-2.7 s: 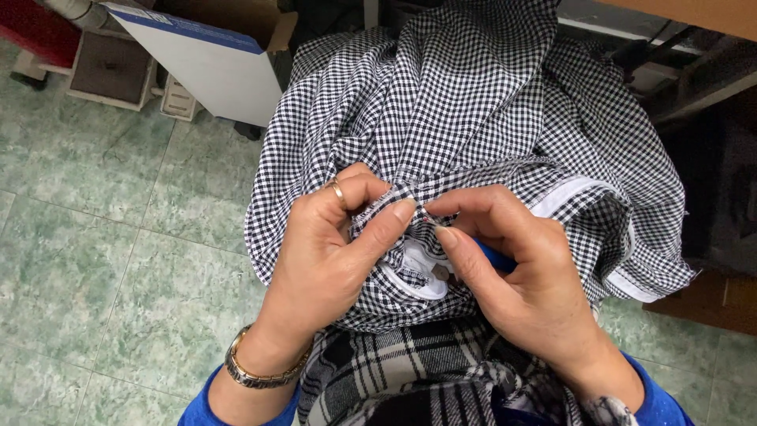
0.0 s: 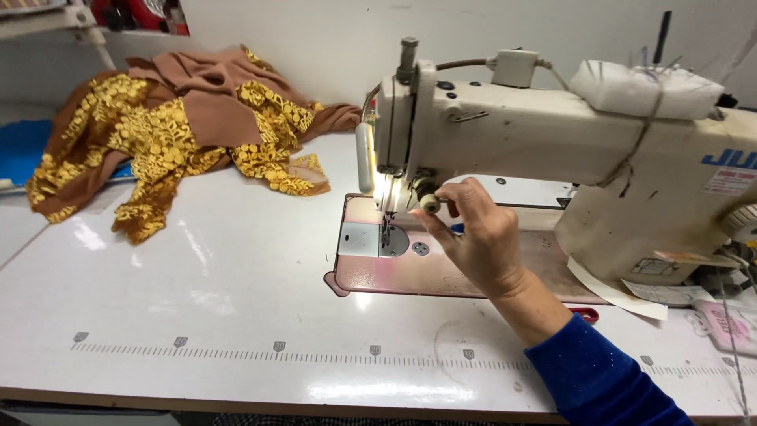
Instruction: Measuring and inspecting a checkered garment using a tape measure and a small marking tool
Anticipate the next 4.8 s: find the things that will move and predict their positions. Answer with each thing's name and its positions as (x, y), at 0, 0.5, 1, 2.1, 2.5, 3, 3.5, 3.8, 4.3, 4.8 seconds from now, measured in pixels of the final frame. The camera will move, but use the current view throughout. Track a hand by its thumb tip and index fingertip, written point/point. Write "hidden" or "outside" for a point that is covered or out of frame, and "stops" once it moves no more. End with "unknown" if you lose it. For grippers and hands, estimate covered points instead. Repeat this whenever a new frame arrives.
blue-handled seam ripper: (458, 228) (456, 230) (477, 259) outside outside outside outside outside outside outside
right hand: (418, 211)/(437, 198) (423, 206)/(433, 201) (429, 246)/(450, 249) outside outside outside outside outside outside outside

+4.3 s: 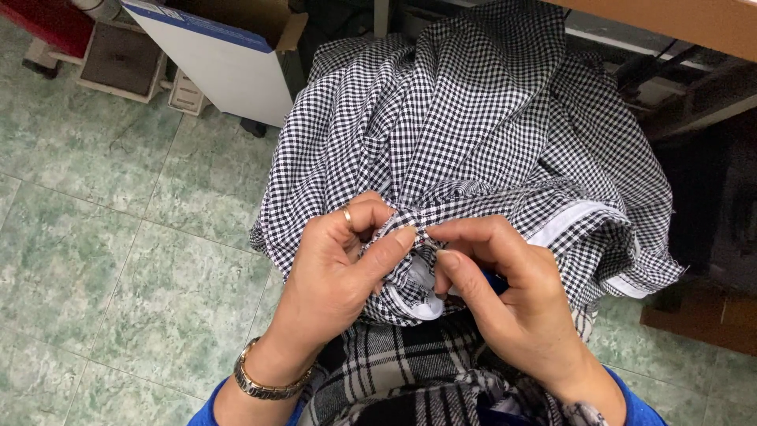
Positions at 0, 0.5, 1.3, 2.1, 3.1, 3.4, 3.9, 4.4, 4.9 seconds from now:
black-and-white checkered garment: (454, 168) (462, 167) (471, 160) (469, 163) (471, 171) (467, 171) (462, 173) (459, 173) (465, 167)
blue-handled seam ripper: (490, 279) (472, 266) hidden hidden (507, 277) (504, 277) (498, 279) (493, 275) (472, 246)
left hand: (409, 231)/(401, 251) (411, 233)/(401, 249) (421, 244)/(415, 260) (417, 220)/(386, 256) (419, 221)/(391, 257) (421, 222)/(400, 254) (419, 222)/(407, 246) (421, 221)/(405, 248) (427, 221)/(425, 250)
right hand: (444, 258)/(432, 236) (434, 259)/(431, 225) (479, 198)/(458, 195) (484, 216)/(463, 193) (458, 248)/(439, 224) (453, 249)/(439, 228) (449, 251)/(436, 228) (447, 247)/(437, 229) (471, 219)/(453, 213)

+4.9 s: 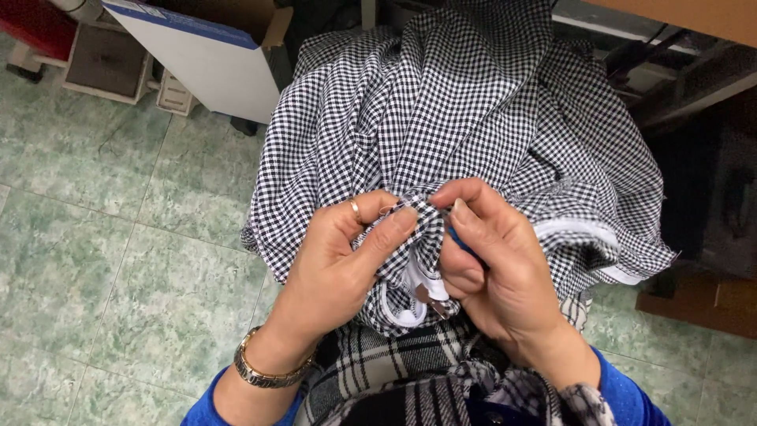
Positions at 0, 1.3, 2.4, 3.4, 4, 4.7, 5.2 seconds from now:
black-and-white checkered garment: (450, 160) (442, 166) (438, 166) (432, 164) (434, 163) (437, 165) (444, 163)
blue-handled seam ripper: (459, 239) (490, 278) (481, 275) (474, 270) (465, 258) (454, 243) (540, 197)
left hand: (412, 215)/(412, 244) (395, 219)/(392, 238) (397, 224)/(388, 232) (396, 221)/(395, 231) (402, 221)/(406, 231) (405, 228)/(399, 245) (414, 250)/(391, 231)
right hand: (457, 211)/(440, 206) (438, 250)/(420, 227) (427, 248)/(413, 231) (423, 247)/(418, 232) (448, 231)/(438, 223) (438, 232)/(437, 242) (486, 205)/(485, 198)

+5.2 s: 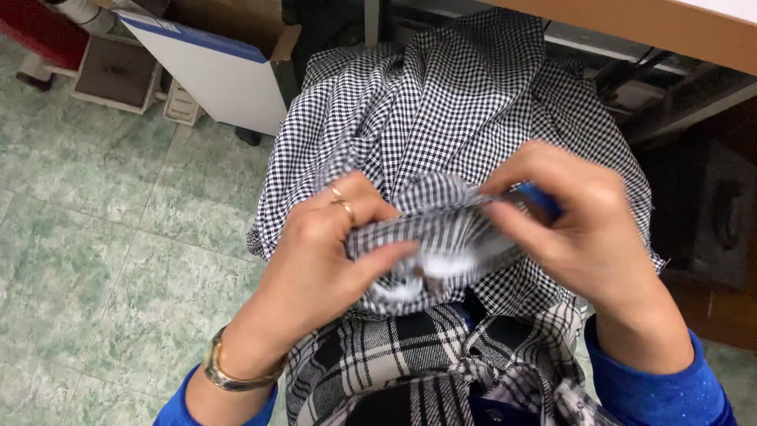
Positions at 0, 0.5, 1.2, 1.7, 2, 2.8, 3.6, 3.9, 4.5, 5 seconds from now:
black-and-white checkered garment: (447, 166) (463, 163) (457, 165) (454, 164) (452, 165) (457, 159) (448, 166) (467, 140) (473, 141) (480, 158)
blue-handled seam ripper: (535, 196) (524, 222) (510, 259) (506, 255) (504, 256) (503, 221) (576, 131) (473, 200) (475, 211) (546, 220)
left hand: (419, 245)/(398, 228) (397, 201)/(415, 225) (403, 208)/(412, 233) (406, 208)/(412, 233) (411, 213)/(417, 235) (395, 218)/(410, 233) (374, 224)/(390, 239) (391, 221)/(396, 239) (394, 227)/(388, 249) (369, 206)/(379, 197)
right hand: (486, 204)/(485, 197) (512, 219)/(484, 186) (462, 235)/(447, 202) (458, 232)/(452, 199) (455, 232)/(444, 202) (449, 234)/(438, 187) (515, 141)/(510, 134) (427, 239)/(413, 207) (445, 213)/(445, 220) (495, 227)/(487, 191)

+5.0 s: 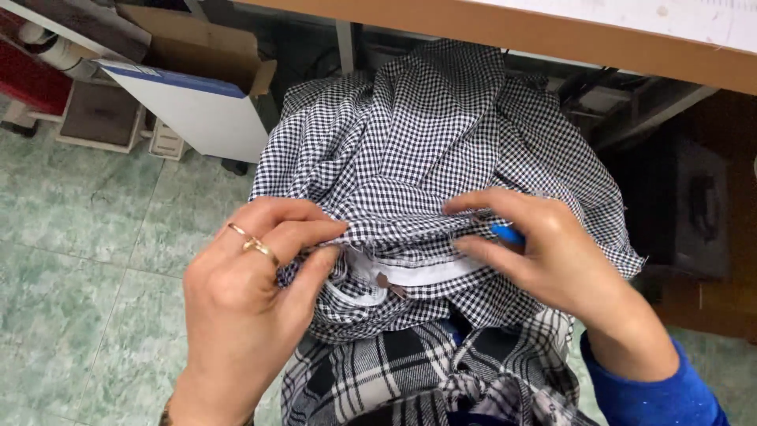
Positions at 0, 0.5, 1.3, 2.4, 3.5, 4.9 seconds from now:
black-and-white checkered garment: (435, 183) (422, 192) (413, 195) (407, 201) (419, 195) (420, 187)
blue-handled seam ripper: (506, 234) (540, 196) (462, 274) (539, 209) (532, 181) (481, 270)
left hand: (332, 238)/(340, 229) (393, 250)/(389, 267) (384, 239)/(379, 269) (376, 241)/(371, 270) (368, 254)/(371, 264) (371, 245)/(393, 263)
right hand: (461, 245)/(450, 211) (493, 198)/(492, 204) (425, 270)/(413, 238) (494, 202)/(505, 204) (505, 195)/(503, 197) (437, 256)/(418, 223)

